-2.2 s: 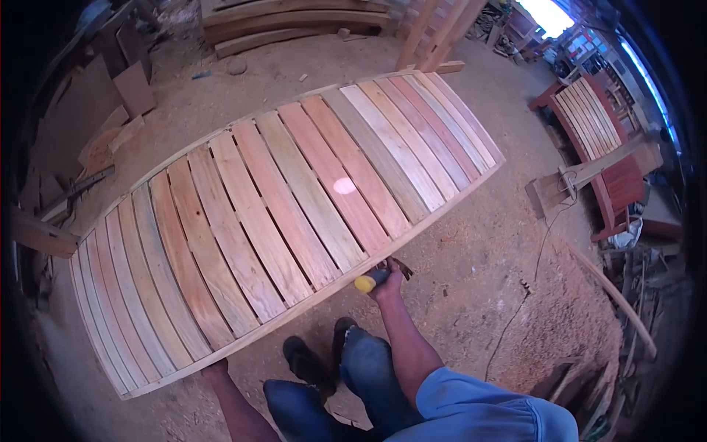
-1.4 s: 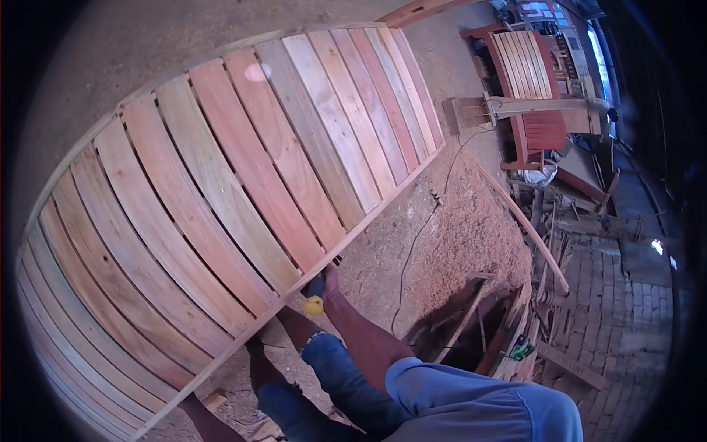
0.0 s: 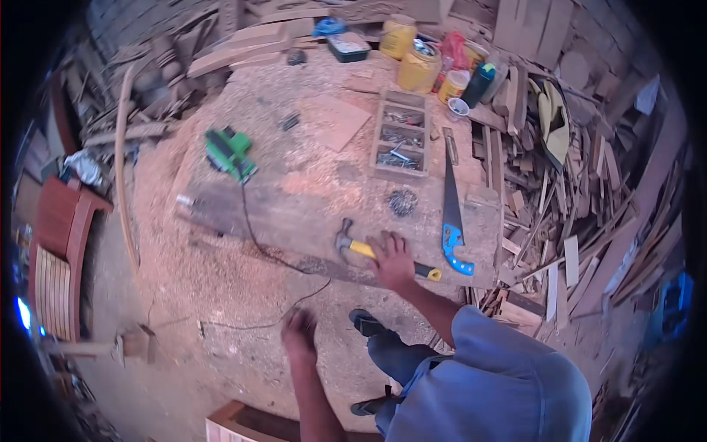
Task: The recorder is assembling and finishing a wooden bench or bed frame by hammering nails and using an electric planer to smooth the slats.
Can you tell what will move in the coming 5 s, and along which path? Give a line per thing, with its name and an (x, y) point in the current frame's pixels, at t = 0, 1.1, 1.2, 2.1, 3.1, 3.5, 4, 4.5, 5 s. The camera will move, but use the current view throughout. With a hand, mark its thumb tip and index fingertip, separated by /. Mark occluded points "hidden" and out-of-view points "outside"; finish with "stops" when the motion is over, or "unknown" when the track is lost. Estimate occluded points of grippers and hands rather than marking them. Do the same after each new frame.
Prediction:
green electric planer: (230, 152) (227, 157) (234, 156) (301, 405) (268, 432) (283, 430) outside outside outside
left hand: (299, 314)/(297, 306) (225, 155)/(213, 154) (232, 155)/(219, 156) (299, 408)/(273, 414) outside outside outside stops
right hand: (372, 259)/(373, 239) (374, 269)/(372, 248) (378, 264)/(374, 244) (280, 387)/(292, 386) outside/(263, 436) (282, 441)/(280, 433) outside outside outside

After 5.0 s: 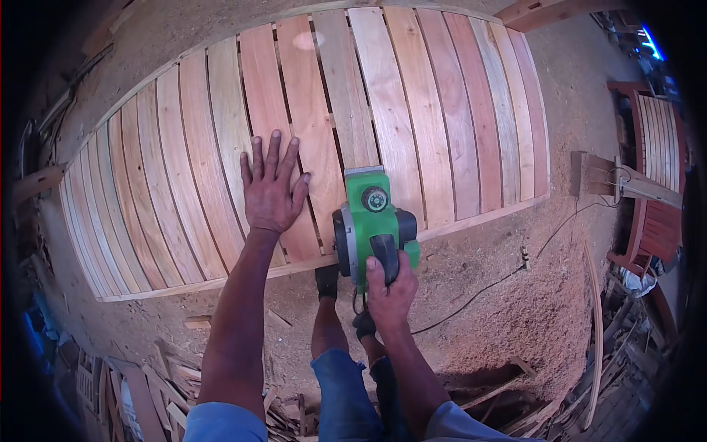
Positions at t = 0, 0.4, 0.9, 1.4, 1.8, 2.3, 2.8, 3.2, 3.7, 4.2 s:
green electric planer: (373, 227) (364, 178) (350, 105) (334, 38) (325, 18) (379, 237) (374, 240) (359, 167) (335, 66) (322, 22)
right hand: (371, 258)/(383, 258) (357, 202)/(373, 208) (341, 111)/(359, 127) (330, 22)/(356, 44) outside/(341, 12) (371, 263)/(390, 254) (368, 269)/(383, 268) (349, 184)/(367, 195) (329, 53)/(353, 74) outside/(335, 6)

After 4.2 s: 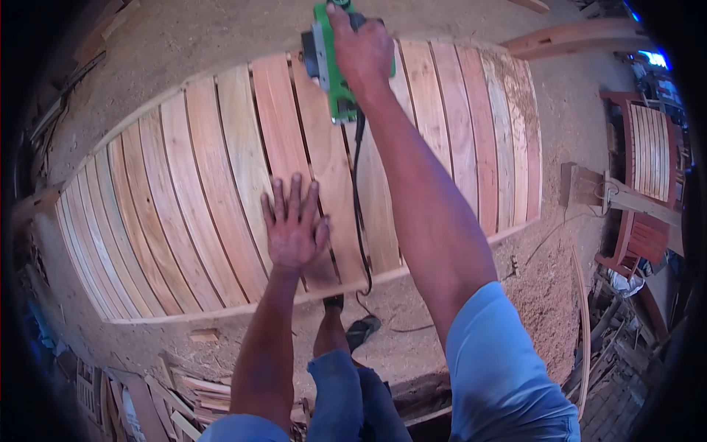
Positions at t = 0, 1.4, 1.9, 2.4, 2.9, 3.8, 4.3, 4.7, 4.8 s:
green electric planer: (342, 57) (371, 107) (365, 96) (379, 283) (370, 201) (344, 76) (378, 292) (370, 231) (369, 204)
right hand: (331, 11)/(355, 38) (367, 92)/(384, 113) (355, 70)/(377, 87) (370, 315)/(386, 308) (351, 223)/(374, 225) (322, 33)/(349, 60) (368, 323)/(383, 315) (354, 255)/(377, 254) (353, 226)/(377, 227)

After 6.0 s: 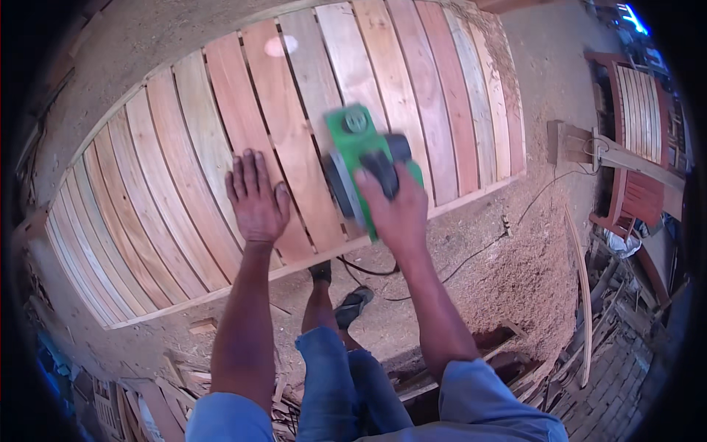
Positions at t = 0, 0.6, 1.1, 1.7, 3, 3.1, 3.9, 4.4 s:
green electric planer: (366, 166) (396, 234) (381, 146) (358, 60) (408, 232) (402, 207) (353, 14) (383, 171)
right hand: (358, 174)/(380, 168) (394, 258)/(404, 254) (373, 153)/(386, 163) (345, 53)/(366, 74) (407, 261)/(417, 252) (399, 236)/(410, 230) outside/(366, 16) (382, 205)/(395, 199)

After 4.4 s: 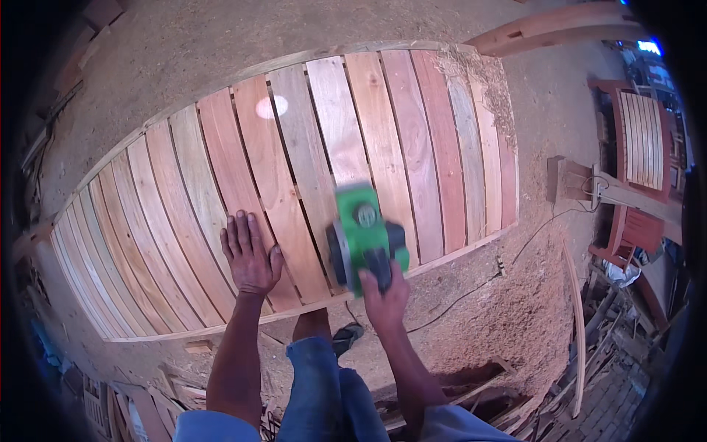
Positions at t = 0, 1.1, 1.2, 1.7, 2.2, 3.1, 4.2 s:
green electric planer: (367, 240) (337, 121) (334, 106) (354, 131) (407, 335) (315, 265) (289, 279)
left hand: (276, 245)/(251, 215) (275, 250)/(251, 221) (279, 250)/(253, 221) (275, 250)/(251, 222) (243, 232)/(191, 218) unknown
right hand: (362, 274)/(377, 265) (323, 121)/(346, 136) (323, 97)/(348, 114) (351, 121)/(372, 127) (396, 343)/(409, 341) (303, 286)/(320, 286) (271, 297)/(289, 298)

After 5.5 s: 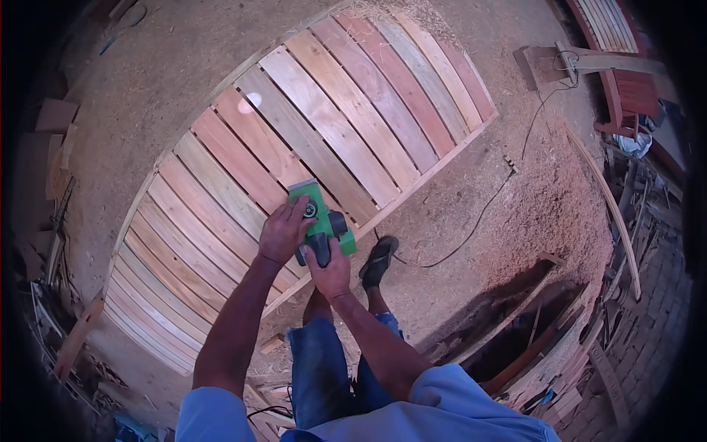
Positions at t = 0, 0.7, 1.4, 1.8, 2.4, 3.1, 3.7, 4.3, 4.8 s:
green electric planer: (317, 224) (333, 226) (476, 236) (453, 220) (428, 196) (388, 136) (318, 52) (397, 155) (408, 170)
left hand: (312, 222)/(305, 196) (315, 211)/(303, 193) (411, 195)/(393, 171) (378, 210)/(368, 185) (315, 150)/(281, 154) (320, 156)/(286, 158) unknown
right hand: (304, 249)/(323, 241) (318, 252)/(333, 237) (475, 244)/(477, 241) (460, 237)/(461, 234) (434, 218)/(441, 214) (391, 152)/(402, 155) (305, 37)/(325, 45) (401, 171)/(407, 161) (414, 197)/(424, 190)

